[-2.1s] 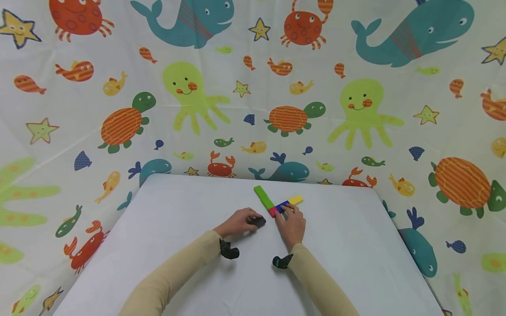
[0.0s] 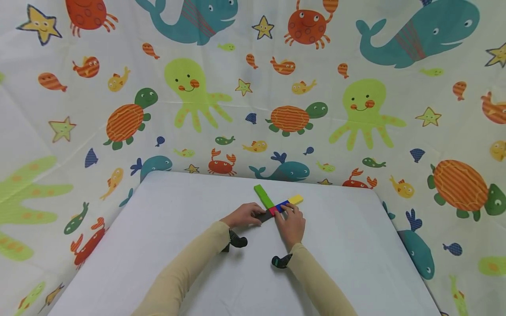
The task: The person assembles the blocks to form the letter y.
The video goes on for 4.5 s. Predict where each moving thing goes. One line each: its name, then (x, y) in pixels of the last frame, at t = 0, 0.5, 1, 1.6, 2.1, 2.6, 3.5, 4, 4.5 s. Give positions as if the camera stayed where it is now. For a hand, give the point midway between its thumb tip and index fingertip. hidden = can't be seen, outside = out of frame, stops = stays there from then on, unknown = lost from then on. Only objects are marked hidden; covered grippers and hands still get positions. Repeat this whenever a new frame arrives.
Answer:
dark gray rectangular block: (225, 248) (225, 248) (225, 248) (225, 248) (225, 248) (225, 248) (223, 239) (224, 236) (227, 237)
left hand: (259, 220) (260, 219) (260, 219) (259, 219) (257, 218) (238, 233) (228, 236) (228, 232) (223, 239)

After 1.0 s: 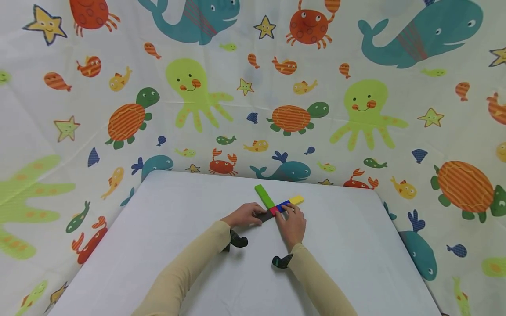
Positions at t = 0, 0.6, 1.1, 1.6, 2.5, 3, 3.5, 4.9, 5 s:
dark gray rectangular block: (226, 248) (226, 248) (226, 248) (226, 248) (225, 239) (226, 236) (229, 236) (240, 231) (241, 231)
left hand: (260, 219) (260, 219) (258, 218) (239, 233) (228, 236) (229, 232) (224, 239) (236, 230) (238, 231)

